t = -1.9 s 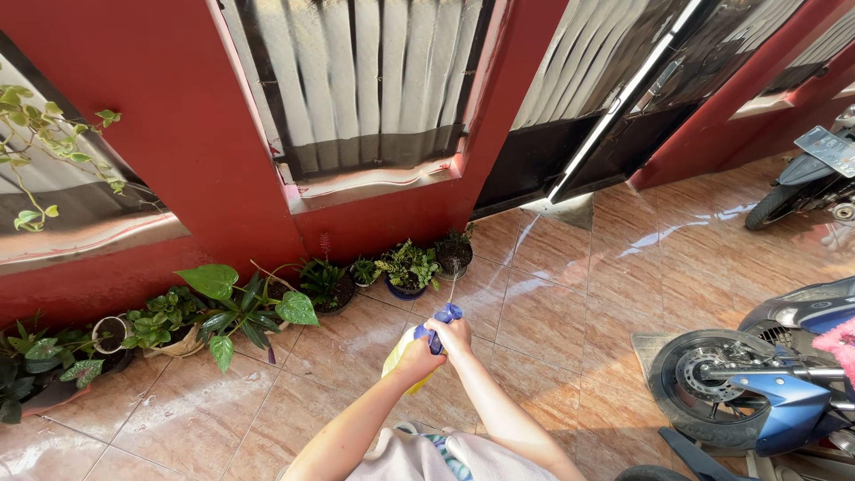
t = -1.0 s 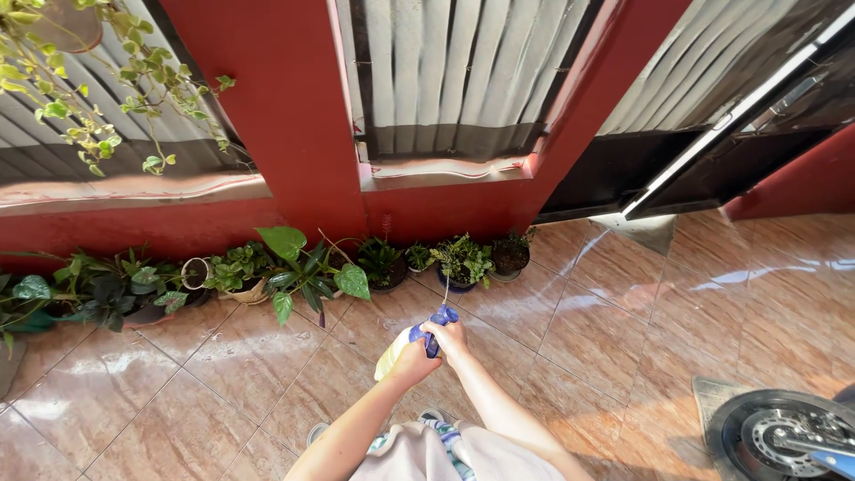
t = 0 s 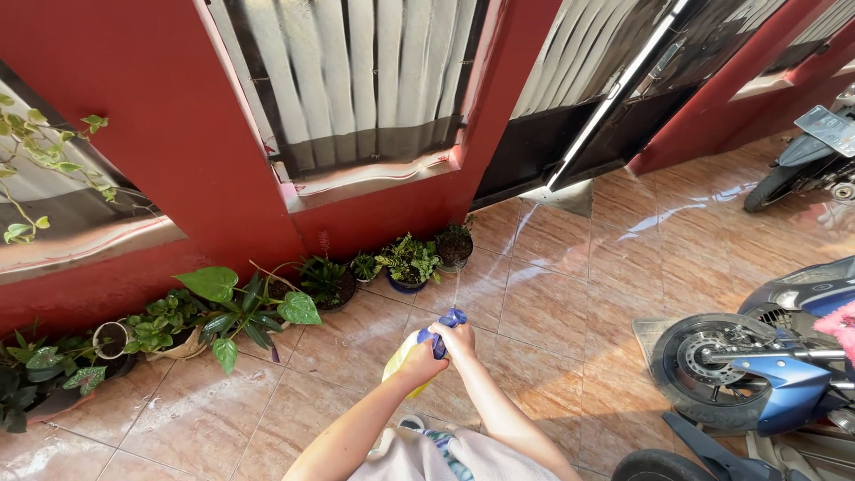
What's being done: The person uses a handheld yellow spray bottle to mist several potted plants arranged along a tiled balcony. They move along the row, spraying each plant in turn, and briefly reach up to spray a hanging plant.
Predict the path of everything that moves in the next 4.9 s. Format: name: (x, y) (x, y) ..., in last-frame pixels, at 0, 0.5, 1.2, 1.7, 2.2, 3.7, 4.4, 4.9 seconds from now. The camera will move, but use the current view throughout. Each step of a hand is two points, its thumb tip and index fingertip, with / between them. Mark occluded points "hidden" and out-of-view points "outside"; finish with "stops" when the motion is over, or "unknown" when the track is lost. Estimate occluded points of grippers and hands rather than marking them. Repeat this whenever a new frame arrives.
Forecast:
yellow pump spray bottle with blue top: (417, 349) (399, 345) (303, 403) (288, 404) (261, 408) (401, 336) (393, 336) (424, 317)
left hand: (451, 363)/(440, 350) (436, 355)/(423, 346) (340, 395)/(326, 391) (324, 406)/(315, 398) (297, 411)/(290, 400) (436, 347)/(424, 335) (429, 346)/(417, 334) (459, 332)/(446, 319)
right hand: (427, 329)/(438, 327) (408, 323)/(417, 319) (295, 382)/(309, 371) (286, 381)/(303, 374) (262, 383)/(275, 383) (410, 314)/(420, 313) (405, 313)/(415, 310) (438, 297)/(446, 297)

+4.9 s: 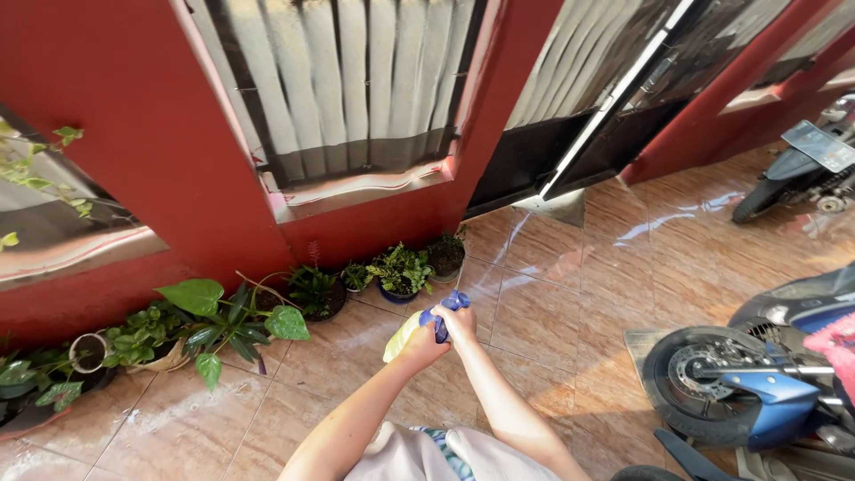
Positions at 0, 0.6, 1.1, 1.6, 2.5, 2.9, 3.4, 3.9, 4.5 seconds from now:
yellow pump spray bottle with blue top: (417, 330) (324, 375) (232, 433) (190, 468) (194, 467) (225, 451) (301, 416) (404, 339) (365, 373)
left hand: (452, 345)/(440, 332) (363, 370)/(349, 362) (279, 415)/(263, 410) (242, 446)/(228, 442) (245, 449)/(231, 442) (273, 438)/(261, 429) (342, 417)/(331, 403) (442, 357)/(430, 341) (404, 375)/(388, 366)
right hand: (431, 310)/(440, 309) (324, 349)/(336, 341) (219, 411)/(238, 394) (170, 451)/(194, 427) (173, 453)/(197, 428) (211, 433)/(237, 412) (304, 391)/(320, 381) (417, 323)/(428, 319) (370, 350)/(381, 341)

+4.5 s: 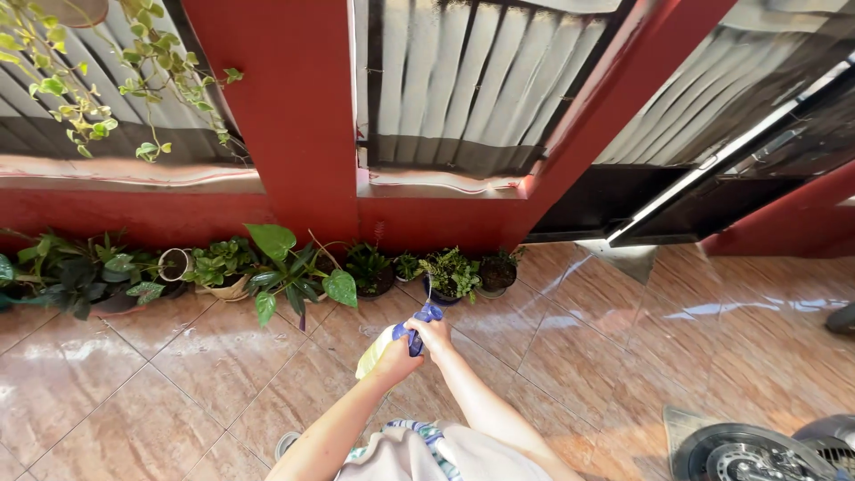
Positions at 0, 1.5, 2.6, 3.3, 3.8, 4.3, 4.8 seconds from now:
yellow pump spray bottle with blue top: (391, 343) (411, 348) (368, 354) (357, 362) (288, 395) (223, 402) (241, 391)
left hand: (426, 357)/(413, 345) (445, 367)/(432, 352) (399, 363)/(390, 352) (395, 373)/(382, 363) (332, 399)/(320, 388) (274, 403)/(263, 389) (286, 395)/(276, 383)
right hand: (402, 323)/(413, 319) (424, 330)/(434, 327) (379, 332)/(388, 331) (363, 344)/(375, 336) (290, 375)/(305, 363) (222, 383)/(238, 371) (237, 371)/(258, 359)

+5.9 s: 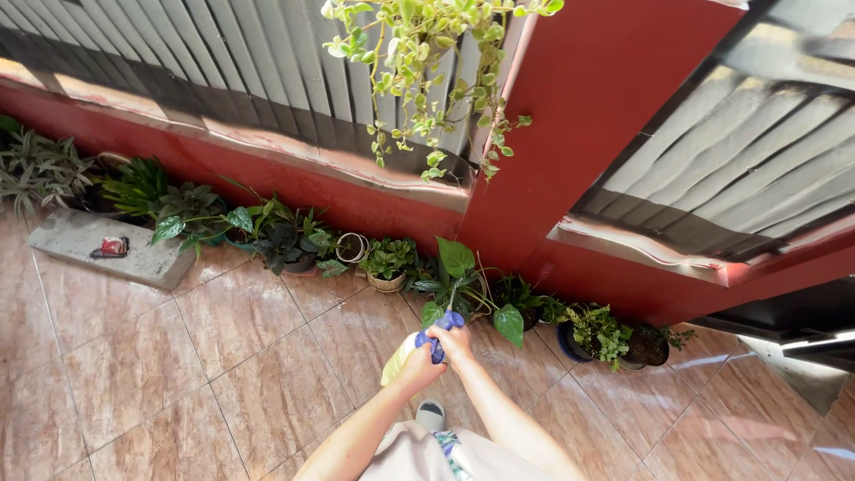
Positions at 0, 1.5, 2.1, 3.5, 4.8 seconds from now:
yellow pump spray bottle with blue top: (415, 351) (336, 318) (340, 308) (279, 173) outside
left hand: (448, 365)/(436, 351) (371, 341)/(367, 322) (375, 325)/(368, 307) (313, 135)/(298, 149) outside
right hand: (425, 331)/(435, 327) (340, 299)/(362, 300) (338, 287)/(358, 287) (295, 68)/(321, 90) outside

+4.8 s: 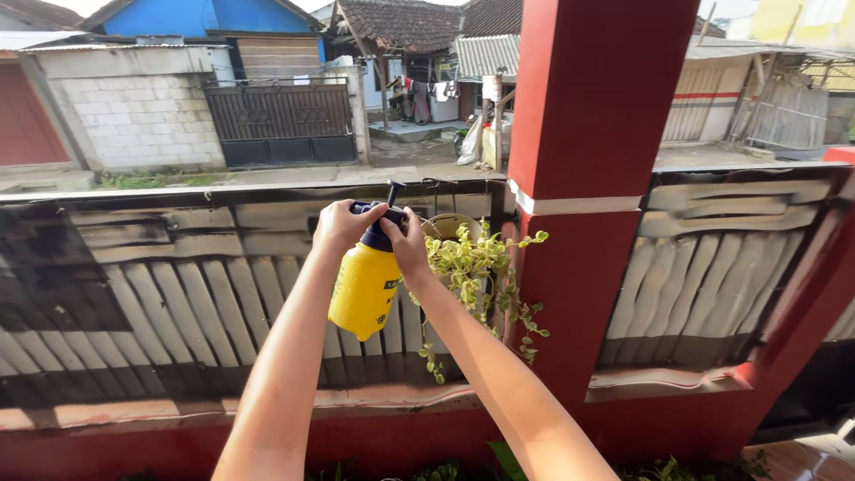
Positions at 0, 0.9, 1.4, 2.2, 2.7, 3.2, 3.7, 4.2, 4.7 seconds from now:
yellow pump spray bottle with blue top: (367, 274) (365, 280) (385, 268) (366, 283) (380, 276) (362, 288) (386, 288) (357, 381) outside
left hand: (384, 210)/(364, 223) (382, 220)/(363, 231) (397, 210)/(382, 222) (378, 224)/(364, 236) (398, 219)/(381, 227) (388, 227)/(369, 236) (408, 231)/(390, 239) (384, 333)/(365, 344) outside
right hand: (382, 217)/(405, 208) (368, 241)/(403, 223) (385, 232)/(422, 213) (367, 245)/(403, 226) (382, 237)/(422, 220) (369, 245)/(409, 230) (389, 250)/(431, 231) (364, 342)/(404, 321) outside/(400, 480)

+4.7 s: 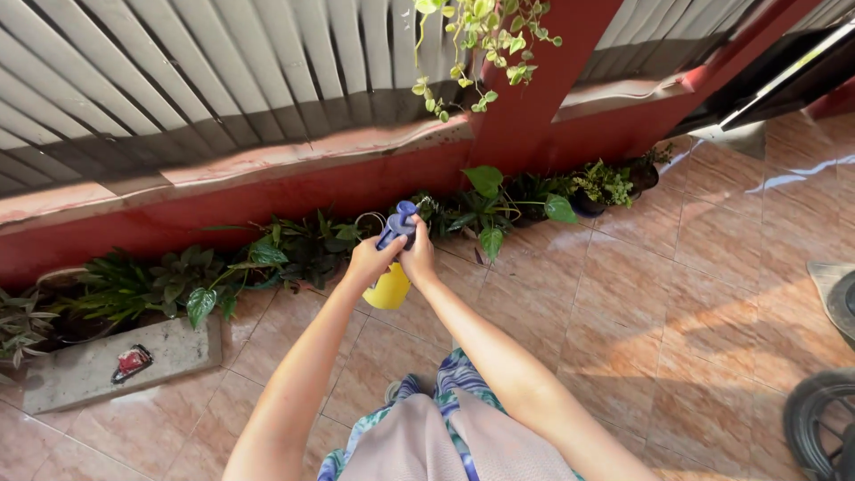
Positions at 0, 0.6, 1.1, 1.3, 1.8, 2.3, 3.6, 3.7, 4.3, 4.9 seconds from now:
yellow pump spray bottle with blue top: (389, 267) (461, 240) (463, 238) (434, 248) (403, 295) (367, 311) (278, 424) (285, 417) (392, 353) (327, 379)
left hand: (407, 241)/(394, 255) (482, 219)/(470, 234) (477, 217)/(475, 233) (448, 232)/(448, 243) (440, 275)/(432, 290) (408, 292)/(399, 309) (311, 410)/(307, 421) (318, 408)/(314, 418) (436, 372)/(419, 361) (367, 387)/(353, 382)
right hand: (394, 246)/(410, 215) (472, 219)/(482, 189) (467, 197)/(459, 186) (431, 216)/(422, 207) (414, 250)/(415, 248) (410, 232)/(416, 234) (265, 401)/(268, 360) (275, 392)/(281, 353) (399, 328)/(416, 295) (330, 350)/(342, 316)

